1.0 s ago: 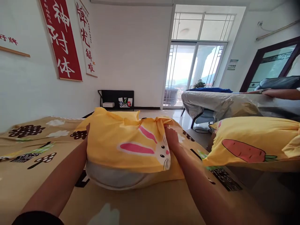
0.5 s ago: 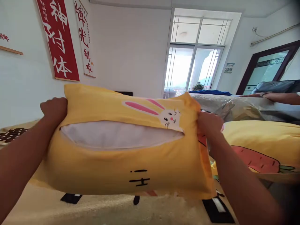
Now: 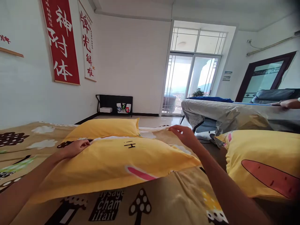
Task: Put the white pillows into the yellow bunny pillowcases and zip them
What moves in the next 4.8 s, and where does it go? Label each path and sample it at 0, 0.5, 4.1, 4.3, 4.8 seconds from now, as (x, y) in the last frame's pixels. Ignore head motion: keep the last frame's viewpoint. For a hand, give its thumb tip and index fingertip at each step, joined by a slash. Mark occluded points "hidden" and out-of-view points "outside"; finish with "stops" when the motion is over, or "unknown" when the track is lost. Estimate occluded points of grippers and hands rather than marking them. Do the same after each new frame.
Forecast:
white pillow in yellow bunny pillowcase: (120, 164) (117, 181) (101, 203) (94, 193) (102, 181)
left hand: (93, 148)/(92, 149) (93, 161)/(91, 166) unknown
right hand: (169, 131)/(167, 133) (146, 153)/(150, 155) (176, 200)/(170, 192) (177, 181)/(172, 175) (173, 197)/(172, 204)

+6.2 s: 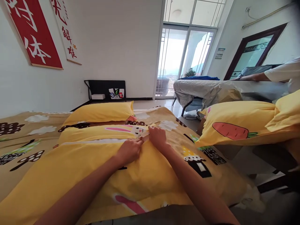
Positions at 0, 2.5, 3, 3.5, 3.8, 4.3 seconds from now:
white pillow in yellow bunny pillowcase: (103, 169) (116, 151) (112, 150) (111, 151) (118, 149) (114, 154)
right hand: (153, 132)/(150, 132) (157, 129)/(152, 126) (155, 131)/(152, 130) (144, 123)/(144, 126) (157, 113)/(158, 114) (152, 119)/(157, 118)

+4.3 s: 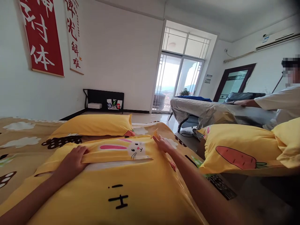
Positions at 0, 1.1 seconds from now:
white pillow in yellow bunny pillowcase: (108, 181) (98, 180)
left hand: (89, 159)/(88, 154) (76, 159)/(77, 156)
right hand: (153, 137)/(158, 136) (162, 161)/(162, 170)

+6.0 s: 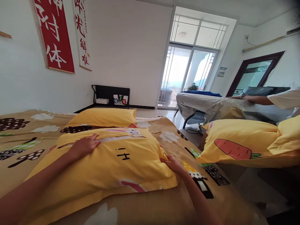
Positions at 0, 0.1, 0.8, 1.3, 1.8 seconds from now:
white pillow in yellow bunny pillowcase: (108, 164) (106, 163) (72, 137) (79, 154) (73, 154)
left hand: (101, 142)/(99, 138) (101, 140)/(99, 139) (109, 68)/(106, 67) (136, 172)/(137, 174) (129, 188)/(130, 192)
right hand: (161, 158)/(163, 164) (160, 158)/(163, 164) (121, 179)/(129, 156) (119, 198)/(113, 192) (142, 139)/(138, 129)

